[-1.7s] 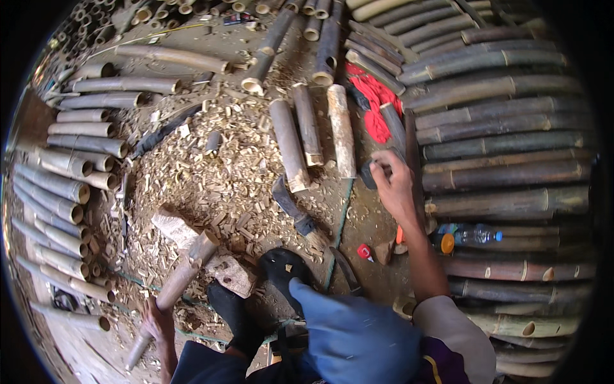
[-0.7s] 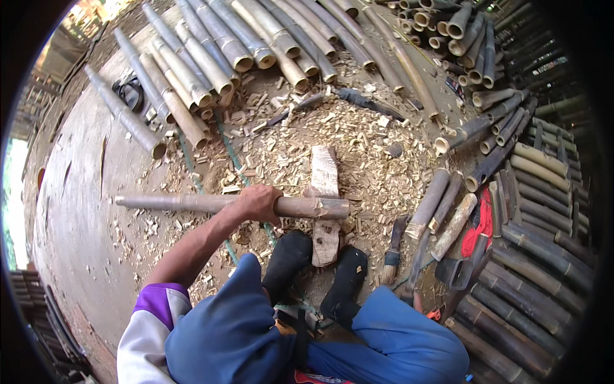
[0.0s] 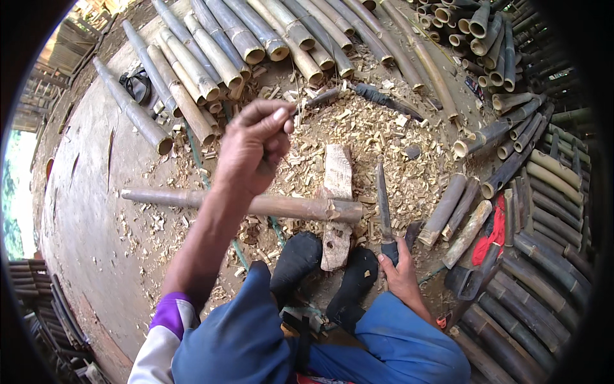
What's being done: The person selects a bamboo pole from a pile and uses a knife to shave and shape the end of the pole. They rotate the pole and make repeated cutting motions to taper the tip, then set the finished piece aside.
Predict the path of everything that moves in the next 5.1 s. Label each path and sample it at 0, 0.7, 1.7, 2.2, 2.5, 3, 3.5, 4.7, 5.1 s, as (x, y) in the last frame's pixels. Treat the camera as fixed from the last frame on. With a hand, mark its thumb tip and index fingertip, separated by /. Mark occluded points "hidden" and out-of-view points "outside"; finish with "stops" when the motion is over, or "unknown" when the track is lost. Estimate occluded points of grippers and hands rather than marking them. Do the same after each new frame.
long brown bamboo pole: (251, 204) (241, 202) (239, 202) (241, 201) (238, 204) (242, 201) (238, 205) (244, 194) (239, 197)
black-handled knife: (386, 216) (363, 205) (345, 209) (360, 204) (353, 204) (351, 198) (348, 194) (345, 185) (340, 186)
left hand: (281, 108)/(287, 103) (266, 221)/(264, 199) (268, 216)/(265, 205) (271, 217)/(268, 205) (268, 212)/(265, 203) (269, 206)/(268, 198) (268, 205)/(267, 199) (264, 204)/(261, 196) (266, 201)/(261, 194)
right hand: (380, 256)/(388, 240) (376, 242)/(384, 223) (360, 232)/(374, 223) (375, 226)/(386, 219) (365, 231)/(378, 221) (369, 225)/(380, 220) (368, 220)/(380, 211) (363, 231)/(377, 223) (362, 230)/(376, 217)

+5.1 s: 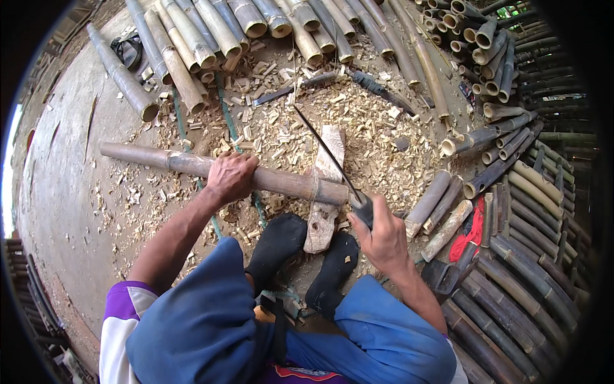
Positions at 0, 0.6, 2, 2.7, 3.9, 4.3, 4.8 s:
black-handled knife: (338, 167) (359, 193) (338, 172) (349, 191) (341, 167) (339, 162) (356, 178)
left hand: (253, 177)/(250, 169) (258, 175)/(256, 167) (253, 180)/(254, 171) (256, 190)/(254, 173) (257, 183)/(257, 169) (257, 184)/(258, 170) (260, 177)/(262, 167)

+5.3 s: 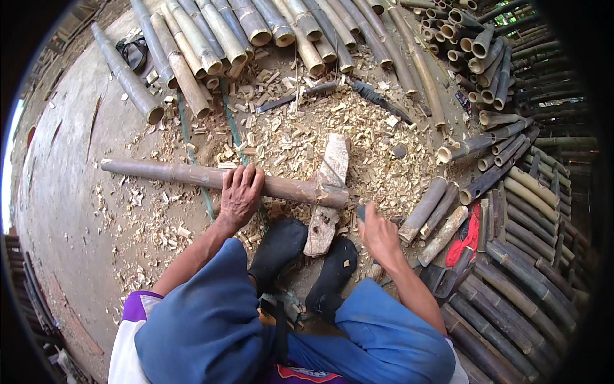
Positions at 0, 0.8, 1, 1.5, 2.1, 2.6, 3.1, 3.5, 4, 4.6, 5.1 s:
long brown bamboo pole: (226, 179) (225, 178) (219, 181) (228, 178) (161, 130) (249, 175) (228, 174) stops
black-handled knife: (349, 197) (340, 187) (331, 168) (362, 177) (364, 178) (376, 180) (354, 182) (348, 204) (332, 185) (339, 187) (347, 188)
left hand: (254, 188)/(258, 172) (254, 187)/(257, 171) (249, 190)/(253, 172) (244, 196)/(239, 169) (140, 90)/(146, 91) (238, 182)/(244, 168) (235, 192)/(251, 163) (256, 190)/(258, 181) (258, 185)/(258, 178) (257, 185)/(257, 180) (263, 181)/(263, 174)
right hand: (356, 219)/(367, 212) (353, 220)/(364, 211) (348, 218)/(362, 209) (352, 206)/(360, 203) (353, 200)/(359, 197) (354, 201)/(360, 195) (355, 216)/(364, 206) (349, 221)/(362, 210) (350, 218)/(361, 208) (348, 219)/(363, 207) (357, 219)/(369, 213)

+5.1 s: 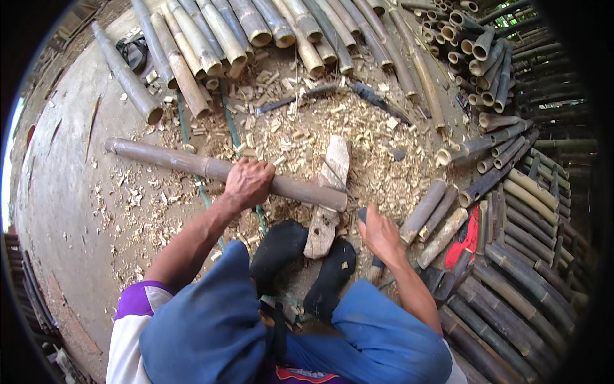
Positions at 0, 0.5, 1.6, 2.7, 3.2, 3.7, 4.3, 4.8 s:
black-handled knife: (347, 190) (338, 179) (348, 192) (339, 187) (337, 186) (329, 172) (347, 194) (342, 188)
left hand: (263, 182)/(262, 174) (258, 191)/(261, 176) (257, 184)/(258, 175) (253, 187)/(253, 178) (253, 186)/(253, 177) (253, 184)/(253, 174) (255, 185)/(257, 175) (258, 194)/(255, 183)
right hand: (357, 221)/(369, 215) (354, 223)/(367, 214) (360, 220)/(368, 214) (352, 220)/(365, 208) (355, 222)/(366, 211) (349, 213)/(363, 202) (356, 217)/(367, 210) (357, 221)/(368, 213)

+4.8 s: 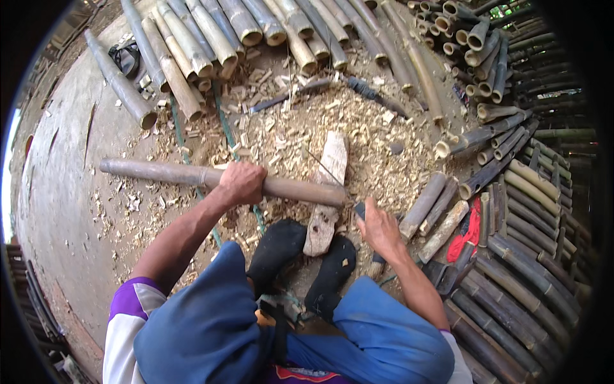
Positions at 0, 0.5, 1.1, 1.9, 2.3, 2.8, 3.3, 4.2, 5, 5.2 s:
long brown bamboo pole: (224, 180) (221, 183) (220, 183) (219, 185) (219, 186) (221, 185) (224, 185) (221, 179) (237, 81) (255, 106)
black-handled knife: (340, 184) (334, 177) (352, 181) (331, 168) (329, 164) (349, 190) (353, 195) (382, 208) (394, 180) (394, 151)
left hand: (255, 193)/(251, 183) (253, 191)/(252, 184) (255, 182)/(255, 179) (247, 195)/(241, 185) (247, 192)/(242, 183) (248, 193)/(245, 183) (248, 189)/(248, 182) (190, 174)/(193, 171) (193, 91)/(191, 36) (222, 141)/(190, 52)
right hand: (355, 217)/(367, 209) (353, 212)/(365, 202) (351, 212)/(365, 204) (350, 213)/(365, 201) (348, 213)/(365, 200) (357, 216)/(371, 208) (360, 216)/(371, 209) (373, 241)/(373, 244) (380, 224)/(382, 219) (385, 208)/(392, 192)

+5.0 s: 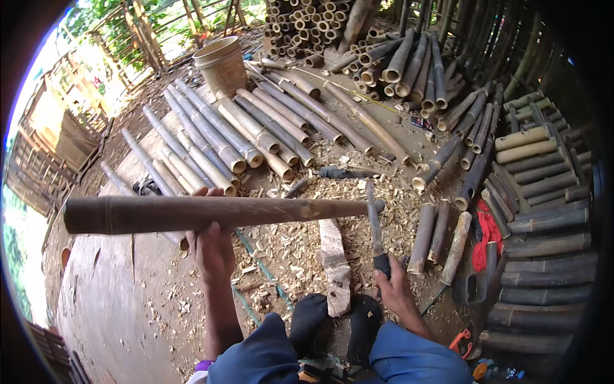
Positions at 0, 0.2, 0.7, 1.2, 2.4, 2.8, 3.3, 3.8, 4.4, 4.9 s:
long brown bamboo pole: (230, 212) (238, 226) (240, 250) (241, 257) (238, 261) (257, 257) (255, 260) (259, 251) (259, 253) (245, 259)
black-handled knife: (376, 233) (354, 214) (331, 211) (340, 192) (359, 193) (346, 198) (343, 212) (392, 214) (319, 218) (337, 225)
left hand: (209, 223)/(198, 191) (226, 244)/(201, 206) (260, 267)/(223, 222) (269, 276)/(232, 228) (276, 274)/(226, 233) (292, 271)/(239, 233) (297, 270)/(257, 237) (287, 269)/(237, 231) (285, 277)/(225, 232) (279, 275)/(225, 234)
right hand: (377, 272)/(381, 267) (361, 257)/(368, 244) (351, 250)/(359, 235) (353, 245)/(365, 235) (371, 246)/(380, 237) (358, 255)/(373, 242) (361, 251)/(373, 243) (388, 242)/(397, 240) (344, 259)/(358, 246) (351, 253)/(363, 245)

